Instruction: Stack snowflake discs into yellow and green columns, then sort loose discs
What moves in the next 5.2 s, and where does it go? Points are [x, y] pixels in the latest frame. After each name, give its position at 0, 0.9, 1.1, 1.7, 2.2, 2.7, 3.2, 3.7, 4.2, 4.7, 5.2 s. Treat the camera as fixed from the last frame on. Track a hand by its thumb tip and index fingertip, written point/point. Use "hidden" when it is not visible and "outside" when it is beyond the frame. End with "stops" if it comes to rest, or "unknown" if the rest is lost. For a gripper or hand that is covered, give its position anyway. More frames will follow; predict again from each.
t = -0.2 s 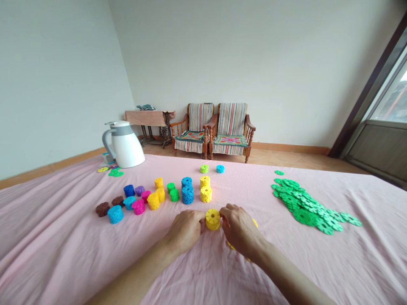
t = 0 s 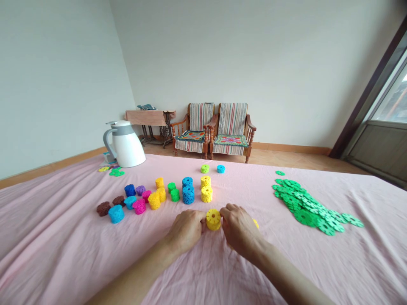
yellow snowflake disc: hidden [249, 226] [249, 226] [247, 225] [221, 208] [214, 212] [213, 217] [213, 216] stops
left hand: [197, 227]/[202, 233] [191, 223]/[198, 230] [191, 223]/[198, 230] [191, 223]/[198, 229] [192, 222]/[200, 229] [193, 223]/[200, 229] [196, 216]/[203, 217] [217, 231]/[217, 198] [216, 229]/[217, 200] [216, 229]/[218, 201] [213, 230]/[214, 208]
right hand: [226, 219]/[223, 223] [255, 235]/[247, 223] [256, 234]/[249, 222] [256, 231]/[248, 223] [223, 214]/[222, 207] [214, 221]/[215, 210] [226, 208]/[223, 205] [253, 209]/[249, 211] [254, 232]/[241, 217] [254, 232]/[244, 221] [254, 233]/[247, 221]

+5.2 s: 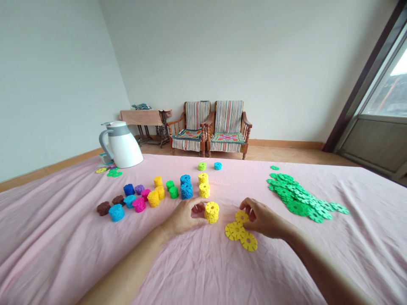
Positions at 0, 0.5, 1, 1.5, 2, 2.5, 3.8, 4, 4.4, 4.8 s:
yellow snowflake disc: [242, 217] [228, 204] [212, 208] [220, 209] [221, 233] [220, 243] [212, 206] stops
left hand: [211, 223]/[211, 203] [208, 221]/[204, 223] [206, 219]/[205, 223] [218, 221]/[214, 199] [213, 211]/[214, 208] [224, 259]/[225, 242] [211, 212]/[216, 203] [210, 213]/[215, 203] [224, 222]/[229, 214] [238, 243]/[245, 232]
right hand: [250, 224]/[243, 214] [231, 200]/[227, 202] [224, 207]/[218, 209] [226, 206]/[224, 200] [232, 206]/[232, 203] [247, 212]/[245, 218] [250, 212]/[247, 216] stops

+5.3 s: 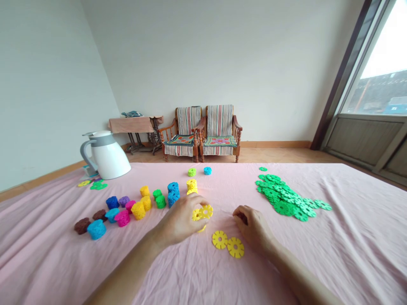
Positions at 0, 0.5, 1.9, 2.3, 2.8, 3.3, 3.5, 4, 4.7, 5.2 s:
yellow snowflake disc: [205, 212] [197, 213] [198, 215] hidden hidden hidden hidden hidden hidden hidden
yellow snowflake disc: [219, 240] [219, 240] [221, 247] [196, 210] [197, 214] stops
yellow snowflake disc: [235, 247] [235, 247] [235, 247] [235, 247] [235, 247] [235, 247] [235, 247] [233, 254] [222, 237] [225, 207]
left hand: [205, 221]/[212, 210] [195, 219]/[201, 209] [223, 256]/[221, 243] [194, 217]/[195, 207] [194, 220]/[195, 211] [229, 250]/[230, 238] [246, 273]/[241, 248] [235, 266]/[235, 249] [217, 245]/[217, 234] [196, 205]/[195, 206]

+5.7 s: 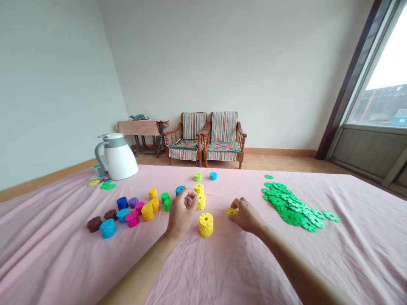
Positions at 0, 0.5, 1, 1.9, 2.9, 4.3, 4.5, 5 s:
stack of yellow snowflake discs: [206, 225] [206, 225] [206, 225] [206, 225] [207, 225] [193, 214] stops
yellow snowflake disc: [232, 212] [228, 225] [212, 210] [206, 217] [207, 217] [193, 207] [192, 207] hidden
left hand: [198, 197]/[197, 200] [233, 239]/[234, 218] [216, 219]/[216, 205] [209, 227]/[210, 215] [192, 241]/[207, 244] [184, 233]/[194, 232] [184, 233]/[193, 232] [189, 241]/[189, 253]
right hand: [233, 214]/[232, 210] [232, 223]/[231, 219] [239, 216]/[237, 219] [241, 222]/[238, 223] [225, 242]/[209, 243] [207, 229]/[197, 231] [207, 228]/[196, 230] [219, 235]/[207, 237]

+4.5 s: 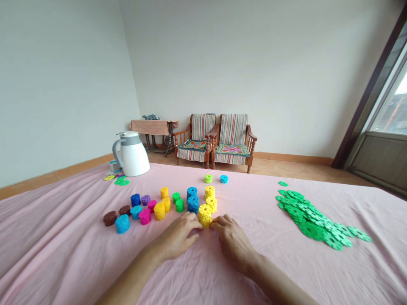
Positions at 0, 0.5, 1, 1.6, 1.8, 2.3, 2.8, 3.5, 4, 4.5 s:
pile of green snowflake discs: [314, 220] [314, 220] [314, 220] [314, 220] [314, 220] [307, 209] [299, 219] [286, 235] stops
left hand: [196, 235]/[205, 235] [201, 245]/[202, 257] [220, 258]/[220, 273] [226, 252]/[226, 264] [240, 246]/[242, 257] [244, 248]/[250, 258] [242, 248]/[250, 258] [243, 241]/[257, 238] unknown
right hand: [220, 233]/[208, 233] [232, 241]/[220, 242] [250, 255]/[235, 253] [250, 246]/[240, 248] [255, 244]/[244, 244] [304, 214]/[305, 211] unknown

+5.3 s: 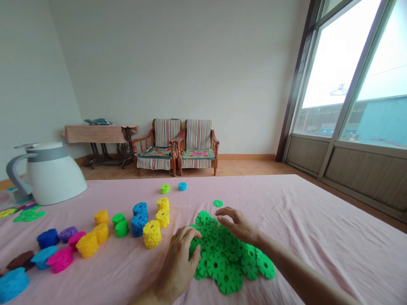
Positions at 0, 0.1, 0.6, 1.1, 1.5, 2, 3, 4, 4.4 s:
pile of green snowflake discs: [226, 254] [226, 254] [224, 262] [224, 257] [215, 268] [205, 282] [193, 286] stops
green snowflake disc: hidden hidden hidden hidden hidden [209, 232] [188, 250] [184, 257] [175, 250]
left hand: [194, 248]/[203, 241] [194, 248]/[202, 241] [196, 246]/[201, 232] [211, 239]/[204, 217] [210, 265]/[211, 236] [191, 260]/[193, 253] [191, 253]/[188, 261] [187, 254]/[189, 262] [178, 246]/[181, 248]
right hand: [219, 216]/[215, 215] [221, 205]/[216, 204] [212, 232]/[202, 226] [245, 240]/[246, 224] [215, 246]/[215, 229] [206, 236]/[202, 230] [191, 251]/[196, 253] [193, 255]/[195, 260] [207, 239]/[207, 243]

